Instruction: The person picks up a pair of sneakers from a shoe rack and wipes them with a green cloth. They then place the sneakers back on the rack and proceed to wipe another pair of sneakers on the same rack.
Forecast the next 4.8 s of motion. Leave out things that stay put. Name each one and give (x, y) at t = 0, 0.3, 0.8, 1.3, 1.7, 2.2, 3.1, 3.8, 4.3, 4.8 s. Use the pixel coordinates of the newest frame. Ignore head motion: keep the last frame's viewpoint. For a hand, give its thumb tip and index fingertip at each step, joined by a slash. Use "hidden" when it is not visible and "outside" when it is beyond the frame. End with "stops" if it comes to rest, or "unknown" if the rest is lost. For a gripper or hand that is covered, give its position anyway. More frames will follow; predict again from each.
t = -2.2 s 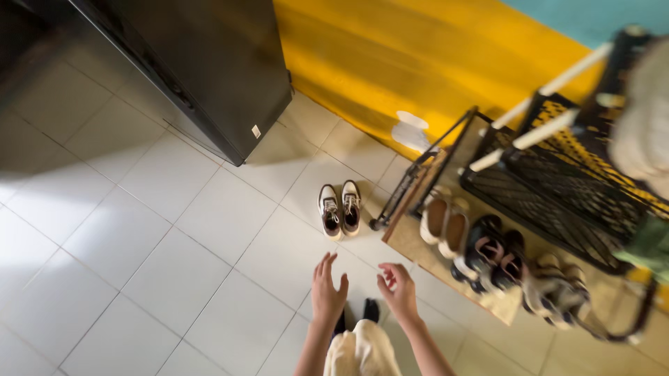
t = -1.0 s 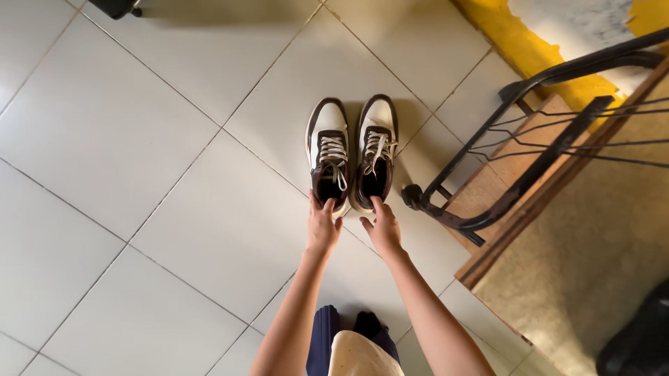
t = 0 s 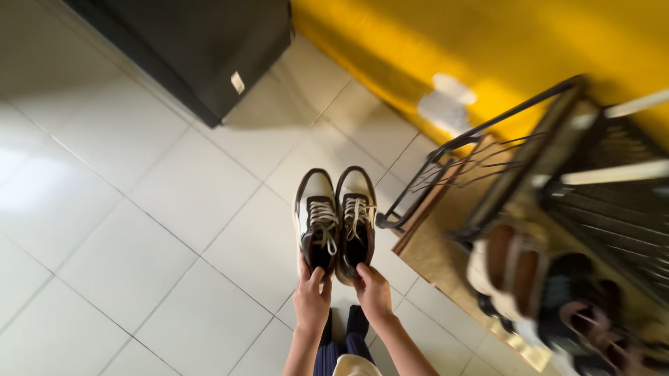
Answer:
brown and white sneaker: (317, 219) (330, 225) (345, 220) (388, 201) (402, 190) (410, 186) (410, 184) (404, 183) stops
brown and white sneaker: (355, 219) (373, 223) (389, 220) (434, 207) (446, 200) (452, 197) (438, 194) stops
green cloth: (568, 202) (568, 202) (568, 202) (568, 202) (568, 202) (568, 202) (568, 202) (497, 224) (520, 271) (608, 261)
left hand: (326, 276)/(322, 272) (345, 285)/(341, 284) (360, 280)/(358, 278) (396, 259)/(391, 254) (411, 241)/(405, 236) (422, 204)/(417, 200) (432, 197)/(424, 165) (478, 244)/(470, 230) (512, 272)/(504, 254) (595, 277)/(625, 256)
right hand: (353, 276)/(357, 274) (374, 284)/(381, 281) (390, 283)/(397, 279) (424, 265)/(432, 265) (434, 251)/(445, 248) (445, 214)/(455, 212) (446, 204)/(462, 187) (510, 227)/(511, 228) (550, 268)/(560, 255) (621, 259)/(619, 248)

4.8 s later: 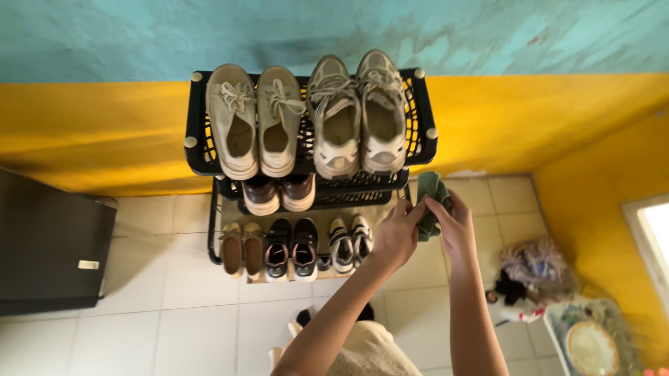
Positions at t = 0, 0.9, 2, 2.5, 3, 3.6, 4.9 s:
black shoe: hidden hidden hidden (377, 238) hidden hidden (360, 280)
black shoe: (323, 262) (323, 262) (323, 262) (323, 262) (393, 218) (392, 227) (394, 264)
green cloth: (432, 204) (466, 121) (434, 124) stops
left hand: (413, 228)/(425, 201) (454, 199)/(441, 163) (366, 305)/(363, 294) (385, 284)/(369, 262) (375, 238)/(371, 219) (366, 255)/(373, 234) (378, 332)/(369, 331)
right hand: (431, 201)/(432, 190) (447, 124)/(455, 114) (417, 303)/(416, 298) (409, 284)/(416, 260) (395, 243)/(400, 216) (394, 259)/(406, 261) (410, 330)/(414, 328)

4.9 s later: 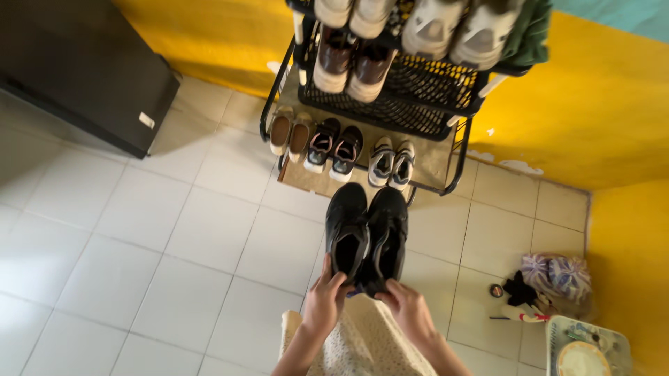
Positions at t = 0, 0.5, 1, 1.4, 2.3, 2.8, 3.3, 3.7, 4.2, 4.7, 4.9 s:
black shoe: (347, 230) (365, 186) (368, 160) (364, 156) stops
black shoe: (387, 234) (402, 191) (403, 163) (398, 155) (397, 163) stops
green cloth: (528, 33) (528, 33) (528, 33) (528, 33) (528, 33) outside outside outside hidden (213, 84) (183, 69)
left hand: (349, 285)/(341, 281) (365, 232)/(358, 225) (368, 185)/(363, 179) (373, 164)/(368, 156) (358, 161)/(359, 155) (421, 156)/(425, 148) (437, 131)/(440, 117) (445, 125)/(455, 114) (387, 142)/(391, 132) (279, 175)/(280, 166) (275, 145)/(270, 135)
right hand: (380, 295)/(385, 295) (396, 241)/(403, 242) (395, 191)/(403, 192) (395, 167)/(402, 164) (462, 136)/(477, 137) (458, 117)/(477, 114) (467, 119)/(474, 122) (502, 136)/(494, 129) (380, 171)/(391, 122) (314, 162)/(315, 162) (313, 144)/(316, 148)

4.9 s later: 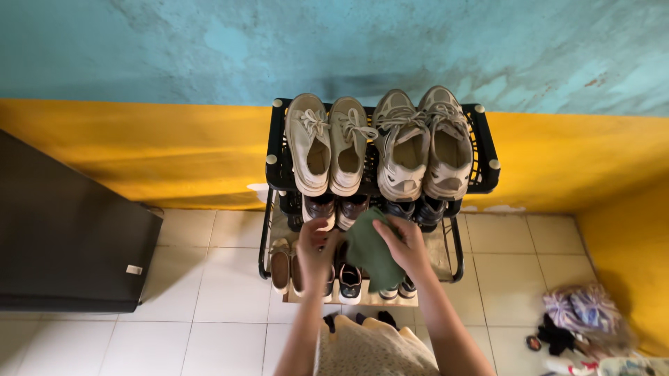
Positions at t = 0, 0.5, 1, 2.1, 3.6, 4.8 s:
green cloth: (373, 249) (379, 251) (423, 222) (539, 210) (502, 180) (560, 234)
grey and white running sneaker: (445, 143) (445, 143) (445, 143) (446, 136) (453, 144) (457, 179)
left hand: (336, 231)/(327, 222) (355, 244)/(377, 236) (382, 247)/(389, 237) (463, 167)/(459, 164) (474, 179)/(481, 167) (452, 216)/(427, 194)
right hand: (375, 225)/(375, 226) (375, 236)/(375, 231) (423, 239)/(420, 228) (532, 202)/(531, 196) (495, 178)/(507, 177) (546, 227)/(552, 217)

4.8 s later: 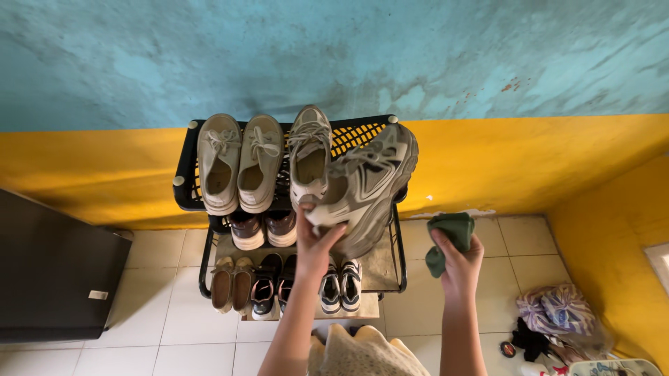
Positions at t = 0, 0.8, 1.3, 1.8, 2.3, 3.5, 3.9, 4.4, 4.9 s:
green cloth: (448, 238) (393, 208) (396, 225) (361, 251) (352, 259) (374, 221) (400, 203) (397, 220) (399, 213)
grey and white running sneaker: (366, 188) (328, 216) (326, 223) (311, 218) (315, 217) (316, 222) (322, 222) (346, 219) (362, 215)
left hand: (343, 226)/(321, 206) (278, 257)/(265, 222) (288, 259)/(269, 222) (298, 256)/(265, 234) (293, 256)/(262, 234) (294, 267)/(263, 242) (300, 268)/(271, 245) (327, 268)/(301, 250) (353, 257)/(331, 237)
right hand: (437, 232)/(443, 222) (409, 189)/(391, 182) (411, 192)/(392, 186) (360, 253)/(365, 236) (348, 260)/(346, 245) (379, 218)/(380, 210) (401, 202)/(403, 192) (405, 223)/(403, 211) (405, 219)/(402, 208)

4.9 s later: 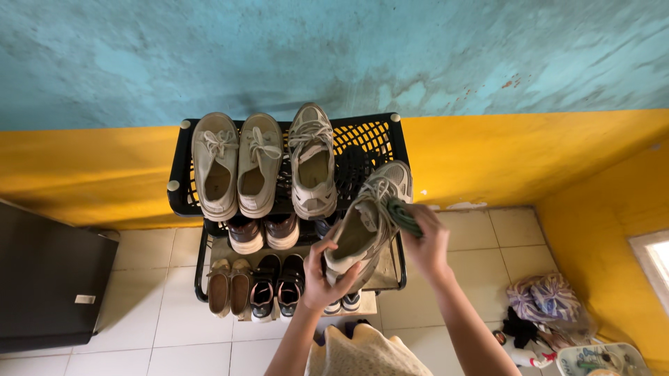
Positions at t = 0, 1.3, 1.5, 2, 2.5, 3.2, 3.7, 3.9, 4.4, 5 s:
green cloth: (403, 217) (376, 255) (396, 219) (382, 236) (371, 265) (380, 254) (371, 270) (386, 257) (378, 268) (389, 270)
grey and white running sneaker: (369, 221) (371, 208) (369, 212) (371, 208) (368, 205) (369, 205) (369, 205) (371, 205) stops
left hand: (359, 264)/(337, 245) (351, 247)/(331, 224) (354, 248)/(335, 224) (356, 246)/(335, 222) (345, 231)/(329, 216) (343, 230)/(331, 217) (344, 233)/(335, 223) (346, 231)/(338, 221) (350, 234)/(341, 223) (359, 233)/(347, 222)
right hand: (409, 223)/(407, 212) (379, 258)/(373, 244) (395, 223)/(389, 212) (384, 234)/(379, 222) (374, 267)/(365, 255) (376, 260)/(373, 247) (368, 274)/(364, 262) (377, 262)/(377, 248) (377, 267)/(372, 256) (383, 272)/(380, 257)

